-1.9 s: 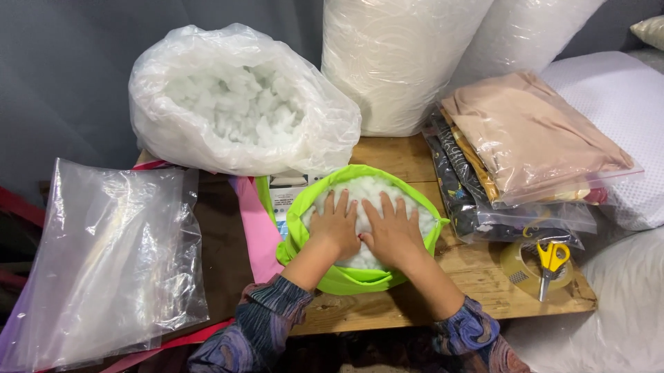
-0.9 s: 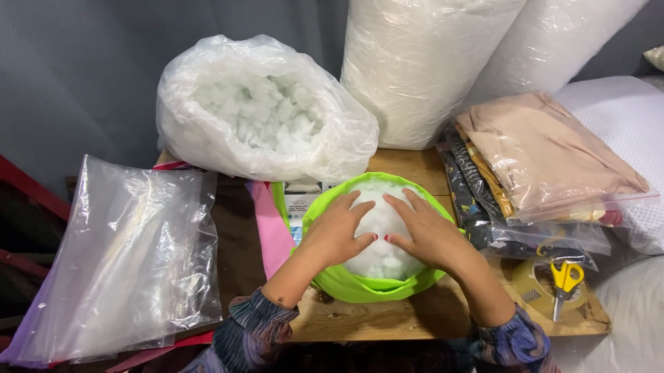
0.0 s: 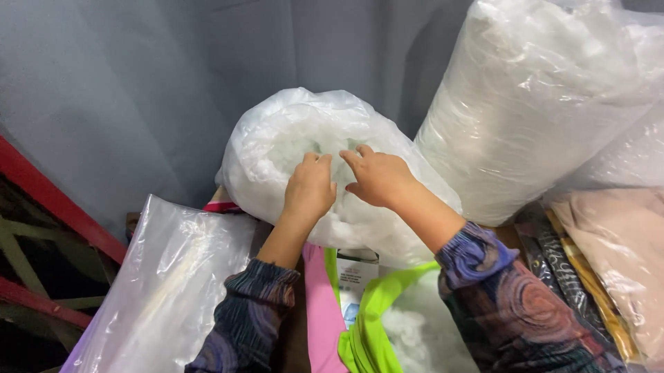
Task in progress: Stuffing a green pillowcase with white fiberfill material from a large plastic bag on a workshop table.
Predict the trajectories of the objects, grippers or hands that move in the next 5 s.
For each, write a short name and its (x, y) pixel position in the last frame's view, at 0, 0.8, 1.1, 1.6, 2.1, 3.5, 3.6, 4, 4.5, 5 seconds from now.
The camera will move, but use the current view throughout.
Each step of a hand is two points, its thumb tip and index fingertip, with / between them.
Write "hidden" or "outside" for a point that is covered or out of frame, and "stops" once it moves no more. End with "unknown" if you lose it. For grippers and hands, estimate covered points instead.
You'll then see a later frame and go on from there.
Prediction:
tuft of white fiberfill: hidden hidden hidden (333, 199) (379, 158) (467, 287) (460, 288) (470, 296) (466, 301) (453, 314)
left hand: (330, 185)/(327, 160) (335, 182)/(338, 178) (332, 196)/(339, 171) (322, 208)/(323, 195) (355, 175)/(357, 157) (451, 296)/(442, 284) (446, 299)/(436, 288) (434, 307)/(413, 299) (427, 306)/(433, 283) (467, 345)/(458, 295)
right hand: (351, 189)/(348, 157) (368, 180)/(371, 179) (354, 190)/(348, 154) (337, 215)/(332, 201) (391, 171)/(388, 157) (498, 299)/(500, 271) (495, 296)/(495, 280) (530, 305)/(533, 302) (535, 303)/(541, 295) (474, 315)/(477, 297)

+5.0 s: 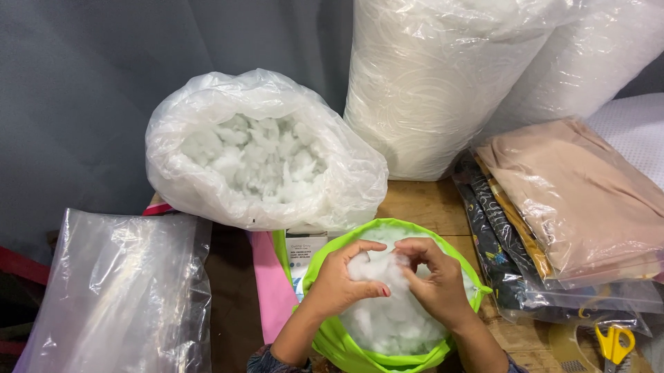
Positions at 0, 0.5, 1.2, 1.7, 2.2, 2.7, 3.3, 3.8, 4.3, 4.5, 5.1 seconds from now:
tuft of white fiberfill: (380, 267) (379, 258) (372, 262) (372, 258) (335, 264) (374, 268) (370, 253) (368, 250) (394, 251) (395, 256) (375, 277)
left hand: (391, 293)/(384, 249) (370, 268)/(368, 257) (372, 271)/(364, 264) (372, 263)/(367, 262) (327, 242)/(331, 233) (369, 259)/(369, 251) (368, 251)/(360, 241) (367, 249)/(361, 241) (359, 252)/(345, 238) (353, 258)/(341, 244) (371, 284)/(378, 279)
right hand: (400, 265)/(399, 248) (404, 265)/(406, 244) (397, 285)/(386, 259) (400, 264)/(390, 239) (377, 282)/(378, 279) (375, 298)/(365, 259) (403, 273)/(388, 241) (378, 287)/(383, 261) (444, 258)/(443, 251) (462, 260)/(469, 257) (418, 310)/(390, 265)

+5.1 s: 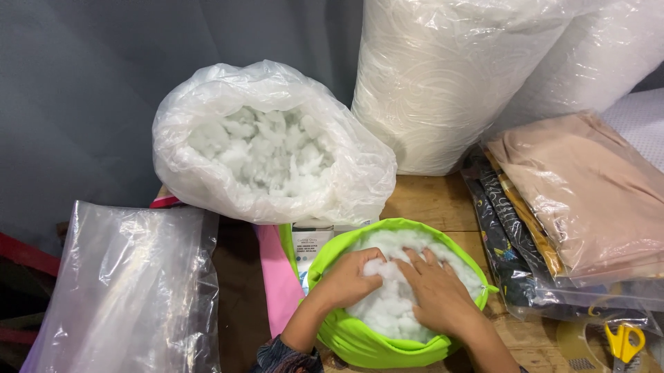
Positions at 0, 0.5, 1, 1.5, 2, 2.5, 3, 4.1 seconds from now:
tuft of white fiberfill: (381, 271) (368, 250) (370, 250) (381, 253) (374, 244) (382, 272) (368, 264) (389, 273)
left hand: (377, 279)/(384, 274) (377, 253)/(372, 248) (377, 256)/(374, 227) (367, 251)/(359, 241) (338, 240)/(324, 232) (370, 287)/(375, 280) (366, 271)/(371, 260) (381, 288)/(393, 266)
right hand: (424, 305)/(396, 260) (417, 278)/(414, 230) (391, 268)/(385, 247) (418, 259)/(428, 240) (445, 232)/(458, 226) (410, 309)/(383, 271) (404, 288)/(391, 246) (407, 273)/(404, 265)

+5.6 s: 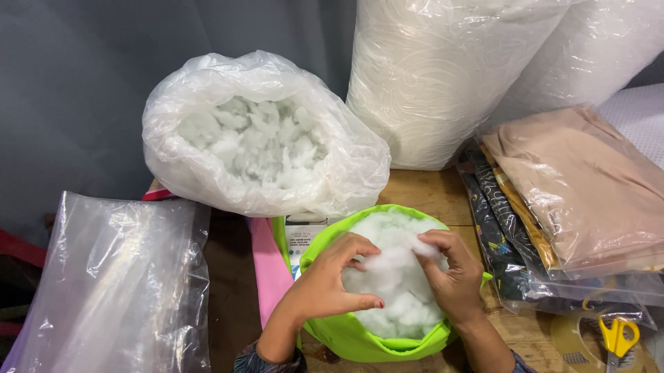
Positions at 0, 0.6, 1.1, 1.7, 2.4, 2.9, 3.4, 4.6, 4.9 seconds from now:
tuft of white fiberfill: (394, 259) (416, 245) (401, 255) (402, 271) (419, 264) (422, 245) hidden hidden hidden
left hand: (382, 304)/(379, 257) (357, 249)/(354, 247) (388, 273)/(389, 263) (346, 304)/(345, 284) (424, 282)/(415, 246) (376, 252)/(370, 242) (386, 286)/(381, 267) (417, 321)/(395, 248) (397, 350)/(376, 273)
right hand: (418, 250)/(422, 239) (455, 246)/(464, 242) (405, 263)/(414, 263) (418, 281)/(417, 272) (427, 270)/(436, 263) (463, 250)/(477, 244) (394, 290)/(383, 263) (403, 267)/(402, 237) (386, 319)/(383, 276)

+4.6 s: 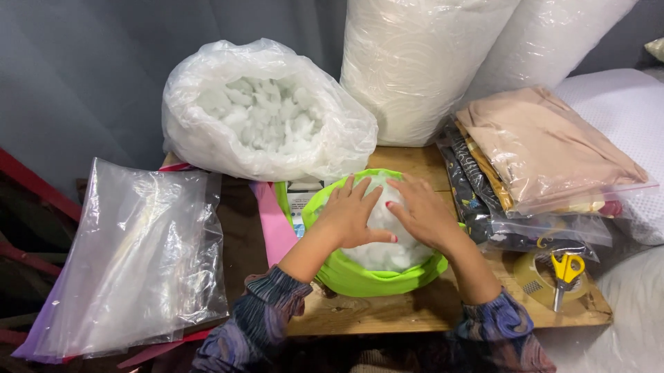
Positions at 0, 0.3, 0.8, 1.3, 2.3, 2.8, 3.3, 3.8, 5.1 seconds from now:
left hand: (397, 237)/(379, 190) (382, 270)/(365, 217) (386, 258)/(373, 204) (377, 221)/(372, 195) (375, 252)/(366, 219) (383, 223)/(377, 197) (375, 217)/(370, 195) (358, 176)/(360, 149) (285, 85)/(284, 86)
right hand: (387, 204)/(386, 184) (374, 253)/(371, 220) (385, 243)/(376, 205) (381, 220)/(381, 196) (376, 246)/(375, 216) (392, 224)/(388, 198) (381, 218)/(382, 195) (365, 158)/(358, 136) (291, 102)/(289, 90)

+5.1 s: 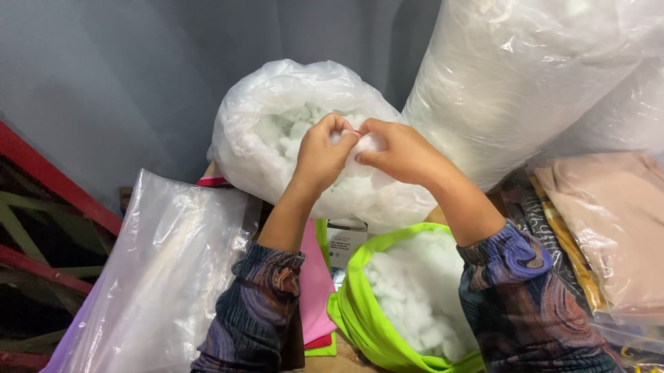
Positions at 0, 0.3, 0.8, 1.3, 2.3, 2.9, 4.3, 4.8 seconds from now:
handful of white fiberfill: (360, 148) (387, 166) (454, 236) (490, 236) (449, 253) (450, 268) (436, 265) (433, 263)
left hand: (356, 138)/(354, 138) (378, 148)/(372, 155) (437, 210)/(433, 217) (435, 240)/(442, 213) (433, 256)/(417, 255) (418, 272)/(418, 262) (423, 271)/(419, 231) (401, 263)/(400, 220)
right hand: (361, 160)/(358, 143) (378, 185)/(383, 162) (450, 244)/(459, 228) (500, 248)/(484, 215) (467, 269)/(463, 236) (464, 274)/(467, 256) (446, 268)/(448, 266) (465, 266)/(467, 259)

